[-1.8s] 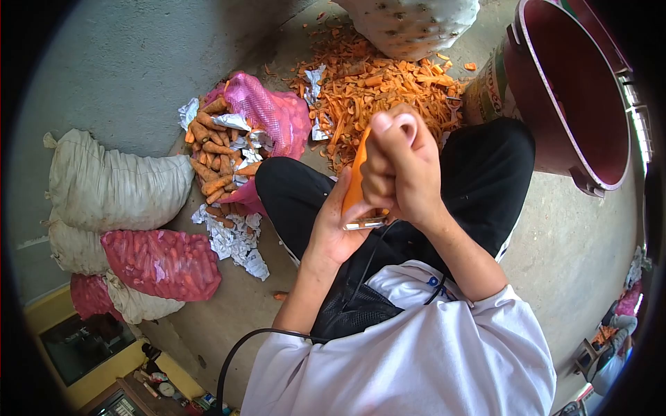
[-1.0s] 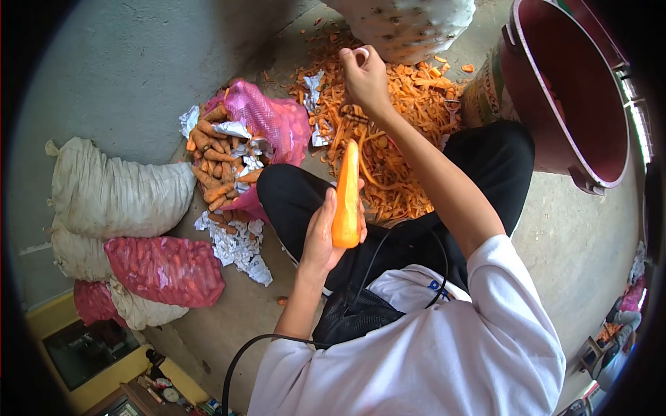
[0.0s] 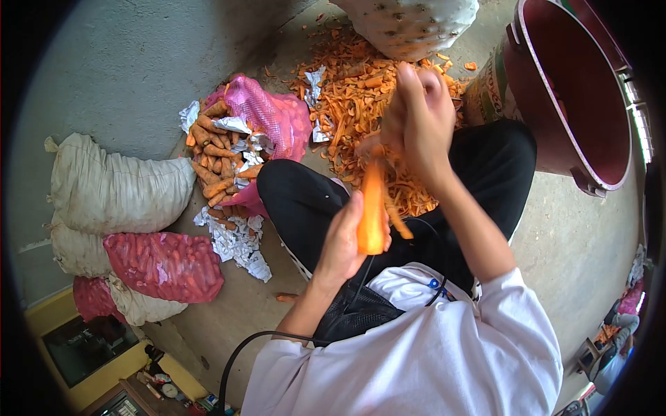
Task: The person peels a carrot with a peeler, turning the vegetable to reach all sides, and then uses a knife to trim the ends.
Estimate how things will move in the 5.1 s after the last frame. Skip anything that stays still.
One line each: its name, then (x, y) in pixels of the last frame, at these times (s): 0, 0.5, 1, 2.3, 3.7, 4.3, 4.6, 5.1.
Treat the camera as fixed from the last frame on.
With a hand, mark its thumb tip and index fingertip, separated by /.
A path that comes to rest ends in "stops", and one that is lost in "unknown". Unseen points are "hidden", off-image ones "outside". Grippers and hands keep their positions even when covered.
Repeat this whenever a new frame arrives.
large peeled carrot: (371, 206) (357, 210) (338, 192) (367, 202) (365, 206) (365, 213) (359, 200) (353, 190)
pink Y-shaped peeler: (395, 127) (402, 120) (458, 193) (392, 87) (377, 141) (384, 161) (434, 87) (377, 171)
left hand: (351, 191)/(383, 187) (347, 186)/(378, 178) (320, 177)/(343, 171) (343, 193)/(374, 200) (372, 224)/(358, 202) (374, 221)/(359, 198) (363, 225)/(348, 201) (373, 208)/(355, 188)
right hand: (405, 72)/(405, 91) (416, 73)/(415, 88) (427, 236)/(434, 208) (385, 41)/(394, 60) (355, 97)/(367, 118) (376, 105)/(386, 128) (434, 43)/(436, 58) (347, 165)/(357, 170)

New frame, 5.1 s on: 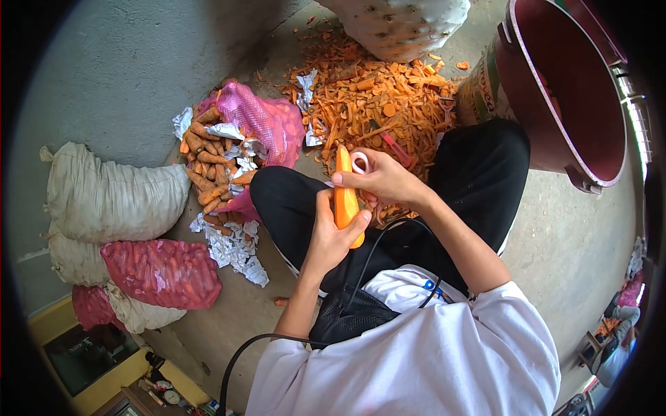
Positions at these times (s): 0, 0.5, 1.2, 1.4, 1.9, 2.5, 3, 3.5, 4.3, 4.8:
large peeled carrot: (346, 196) (358, 189) (348, 192) (341, 185) (348, 184) (340, 185) (358, 200) (339, 184) (348, 190) (347, 195)
pink Y-shaped peeler: (368, 177) (383, 181) (375, 182) (381, 160) (370, 188) (365, 187) (384, 95) (357, 193) (369, 153) (363, 190)
left hand: (366, 213)/(347, 193) (336, 200)/(375, 206) (327, 195)/(358, 198) (319, 189)/(352, 191) (323, 192)/(359, 196) (320, 193)/(354, 188) (334, 205)/(361, 206) (322, 193)/(354, 188) (325, 197)/(350, 197) (320, 198)/(358, 207)
right hand: (338, 171)/(349, 175) (370, 153)/(344, 153) (356, 158)/(344, 164) (371, 132)/(362, 129) (378, 119)/(372, 142) (364, 119)/(362, 144) (387, 43)/(393, 62) (348, 133)/(350, 152) (377, 87)/(381, 112) (364, 127)/(363, 149)

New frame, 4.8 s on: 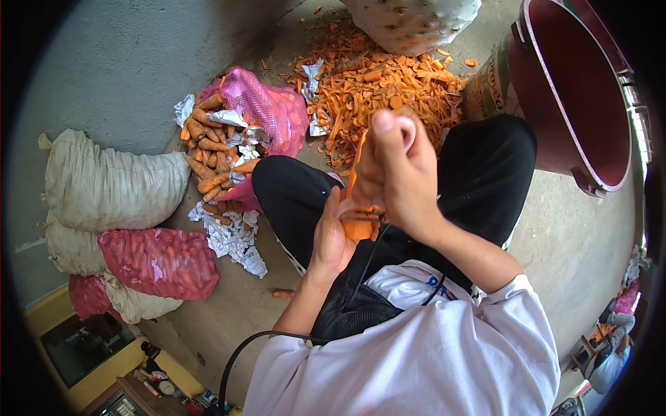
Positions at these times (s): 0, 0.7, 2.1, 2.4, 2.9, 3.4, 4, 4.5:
large peeled carrot: (356, 185) (359, 180) (356, 149) (357, 148) (355, 150) (354, 155) (359, 156) (345, 157)
pink Y-shaped peeler: (379, 179) (386, 185) (393, 102) stops
knife with red-pink handle: hidden hidden (390, 133) (397, 134) (415, 140) (385, 154) (387, 148) (380, 145)
left hand: (328, 187)/(367, 198) (335, 186)/(367, 187) (361, 152)/(350, 143) (363, 147)/(354, 139) (364, 147)/(352, 145) (361, 155)/(351, 153) (371, 147)/(362, 151) (357, 150)/(346, 146)
right hand: (385, 112)/(381, 136) (392, 122)/(388, 145) (398, 136)/(410, 130) (401, 141)/(405, 137) (414, 143)/(423, 132) (377, 156)/(386, 157) (384, 145)/(389, 143) (379, 146)/(389, 148)

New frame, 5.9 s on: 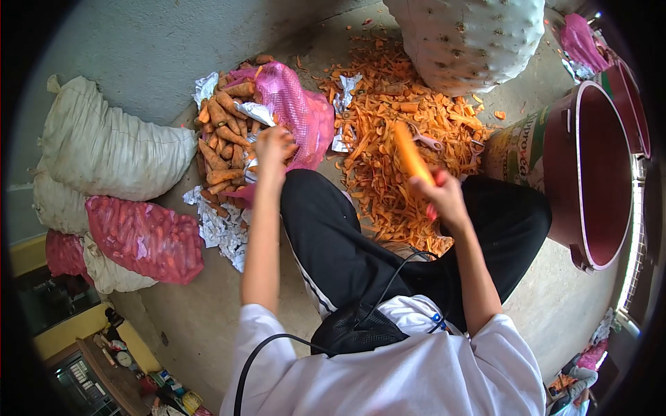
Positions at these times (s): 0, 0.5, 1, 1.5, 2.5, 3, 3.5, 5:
pink Y-shaped peeler: (427, 140) (427, 140) (427, 140) (427, 140) (427, 140) (427, 140) (427, 140) (454, 205)
knife with red-pink handle: (435, 187) (581, 191) (488, 165) (441, 173) (407, 184) (400, 186) (416, 181) hidden
tapered carrot with brownish skin: hidden (226, 135) (237, 158) (390, 173) (398, 184) (391, 177) (375, 175) (399, 192)
left hand: (277, 126)/(282, 130) (246, 128)/(231, 135) (235, 139)/(237, 139) (410, 175)/(398, 171) (408, 181)/(398, 174) (399, 174)/(388, 161) (396, 175)/(386, 171) (387, 179)/(402, 197)
right hand: (415, 180)/(421, 181) (608, 177)/(599, 161) (488, 146)/(484, 140) (440, 165)/(435, 166) (395, 189)/(416, 197) (395, 184)/(401, 195) (409, 168)/(418, 170) (498, 147)/(467, 180)

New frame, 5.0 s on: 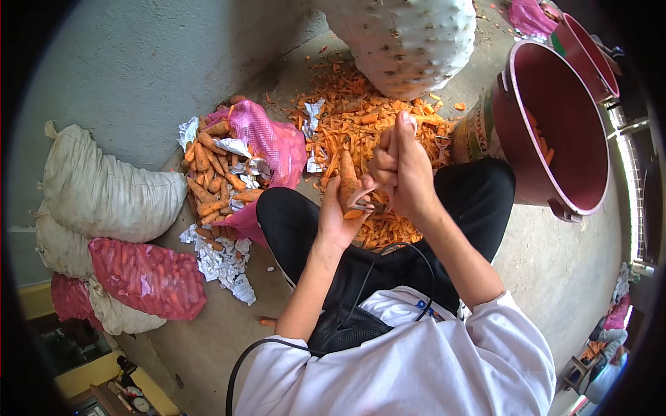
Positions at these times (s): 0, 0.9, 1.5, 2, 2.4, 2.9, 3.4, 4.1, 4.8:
pink Y-shaped peeler: (382, 173) (417, 199) (394, 218) (391, 219) (385, 141) (391, 157) (385, 206) (378, 204) (387, 110)
tapered carrot with brownish skin: (350, 183) (356, 213) (361, 204) (368, 206) (364, 222) (348, 200) (354, 201) (350, 197) (346, 207)
left hand: (338, 174)/(352, 185) (344, 204)/(373, 190) (345, 203)/(362, 220) (348, 210)/(375, 207) (347, 216)/(375, 219) (335, 189)/(353, 191) (350, 204)/(356, 199) (342, 198)/(359, 193) (330, 200)/(354, 199)
right hand: (406, 114)/(390, 150) (455, 140)/(431, 170) (414, 152)/(399, 183) (399, 150)/(389, 182) (393, 99)/(388, 126) (398, 111)/(386, 136) (395, 144)/(382, 181) (385, 138)/(375, 168) (389, 73)/(382, 90)

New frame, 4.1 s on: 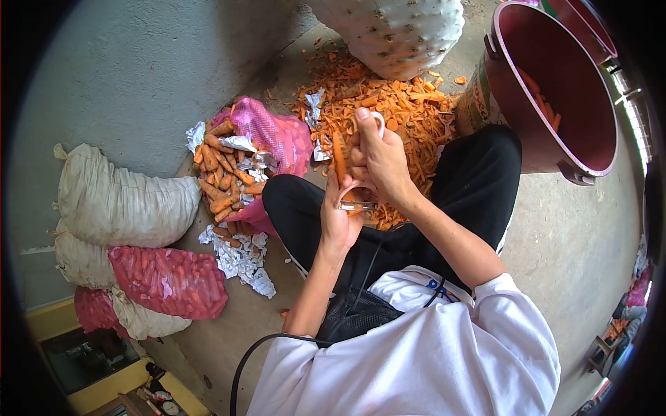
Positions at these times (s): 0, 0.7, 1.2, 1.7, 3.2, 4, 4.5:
pink Y-shaped peeler: (364, 173) (372, 84) (371, 167) (376, 173) (366, 117) (378, 160) (378, 183)
tapered carrot with brownish skin: (343, 173) (341, 183) (344, 179) (352, 183) (357, 200) (348, 182) (349, 181)
left hand: (335, 174)/(352, 168) (324, 178)/(348, 175) (332, 172)/(340, 185) (344, 177)/(351, 186) (343, 191)/(369, 197) (337, 181)/(353, 179) (332, 181)/(339, 202)
right hand: (364, 108)/(360, 138) (369, 49)/(366, 67) (386, 106)/(376, 144) (392, 112)/(377, 146) (367, 76)/(361, 102) (388, 107)/(382, 142) (386, 126)/(375, 159)

